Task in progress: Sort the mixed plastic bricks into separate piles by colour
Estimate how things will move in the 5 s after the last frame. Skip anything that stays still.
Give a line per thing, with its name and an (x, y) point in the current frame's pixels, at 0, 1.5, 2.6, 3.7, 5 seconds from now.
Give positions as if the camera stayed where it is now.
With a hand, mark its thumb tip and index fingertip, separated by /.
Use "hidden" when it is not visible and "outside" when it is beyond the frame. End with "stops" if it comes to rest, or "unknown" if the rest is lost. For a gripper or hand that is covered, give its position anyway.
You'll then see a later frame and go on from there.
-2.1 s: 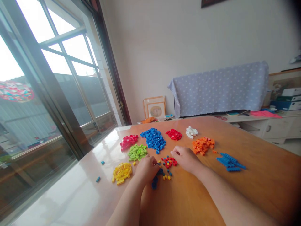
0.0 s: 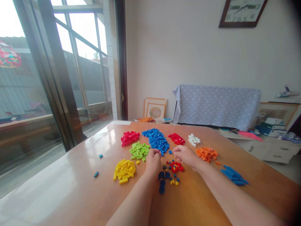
left hand: (159, 156)/(160, 153) (162, 154)/(160, 152) (158, 152)/(156, 150) stops
right hand: (175, 155)/(174, 153) (179, 163)/(178, 164) (200, 158)/(200, 158) (168, 181)/(167, 179) (171, 154)/(170, 156)

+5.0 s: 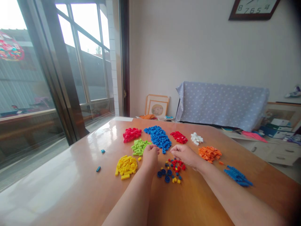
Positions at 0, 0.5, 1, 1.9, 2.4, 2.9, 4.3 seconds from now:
left hand: (158, 150)/(157, 147) (159, 150)/(158, 147) (159, 149)/(157, 147) (158, 149)/(156, 147) (159, 149)/(157, 146) (144, 138)/(144, 139) (98, 150)/(108, 144)
right hand: (173, 152)/(172, 153) (183, 167)/(180, 165) (183, 151)/(182, 150) (185, 144)/(186, 142) (171, 162)/(168, 161) (170, 162)/(166, 162) (142, 160)/(141, 156)

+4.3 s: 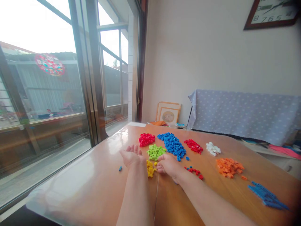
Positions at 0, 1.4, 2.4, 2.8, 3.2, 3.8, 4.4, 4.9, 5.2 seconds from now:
left hand: (123, 150)/(130, 146) (134, 146)/(141, 143) (134, 145)/(141, 142) (135, 145)/(142, 142) (135, 146)/(142, 142) (135, 145)/(142, 143) (160, 142)/(164, 144) (182, 167)/(184, 166) (183, 171)/(186, 169)
right hand: (160, 164)/(159, 160) (195, 163)/(193, 163) (186, 163)/(184, 164) (172, 167)/(170, 167) (162, 167)/(158, 165) (162, 168)/(160, 168) (196, 170)/(195, 170) (199, 169)/(198, 170) (199, 169)/(197, 170)

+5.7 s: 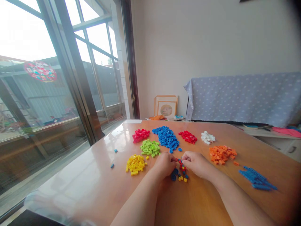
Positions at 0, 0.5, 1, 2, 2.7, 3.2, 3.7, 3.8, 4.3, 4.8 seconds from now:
bunch of tiny grey-blue bricks: hidden hidden (175, 152) (161, 173) (111, 169) stops
left hand: (174, 164)/(177, 163) (175, 159)/(175, 161) (176, 152)/(174, 151) (161, 174)/(159, 173) (108, 170)/(110, 170) (102, 167)/(105, 163) (102, 167)/(103, 162) unknown
right hand: (184, 162)/(184, 163) (182, 161)/(181, 162) (179, 155)/(178, 156) (165, 177)/(166, 178) (167, 175)/(167, 171) (169, 172)/(169, 172) (170, 170)/(171, 171) (171, 170)/(171, 172) (173, 167)/(173, 169) (188, 152)/(188, 156)

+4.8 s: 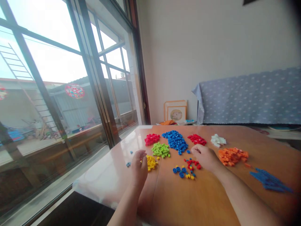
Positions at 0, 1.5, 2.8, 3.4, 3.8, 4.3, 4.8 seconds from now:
tiny grey-blue brick: hidden hidden hidden hidden hidden (153, 170) (147, 176)
left hand: (144, 157)/(145, 153) (176, 160)/(179, 159) (175, 157)/(177, 154) (158, 160)/(160, 155) (124, 169)/(126, 165) (123, 168)/(125, 162) (146, 182)/(149, 180)
right hand: (194, 151)/(195, 155) (192, 157)/(191, 157) (188, 160)/(190, 161) (187, 155)/(185, 152) (178, 155)/(177, 152) (153, 173)/(153, 171) (148, 176)/(148, 179)

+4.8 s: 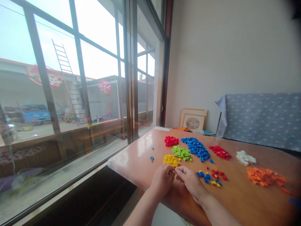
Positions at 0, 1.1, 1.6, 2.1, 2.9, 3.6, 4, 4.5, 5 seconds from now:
tiny grey-blue brick: (174, 169) (148, 160) hidden hidden hidden hidden hidden hidden hidden
left hand: (173, 175)/(175, 174) (146, 161)/(147, 157) (148, 161)/(149, 156) (178, 163)/(179, 162) (186, 167)/(185, 168) (195, 170)/(196, 170) (209, 167)/(210, 165) (205, 167)/(207, 166) (208, 169)/(211, 170)
right hand: (177, 170)/(175, 173) (176, 171)/(177, 178) (177, 170)/(177, 176) (184, 163)/(182, 169) (224, 161)/(224, 166) (221, 183)/(222, 182) (222, 167)/(224, 169) (219, 173)/(220, 175) (217, 179)/(221, 181)

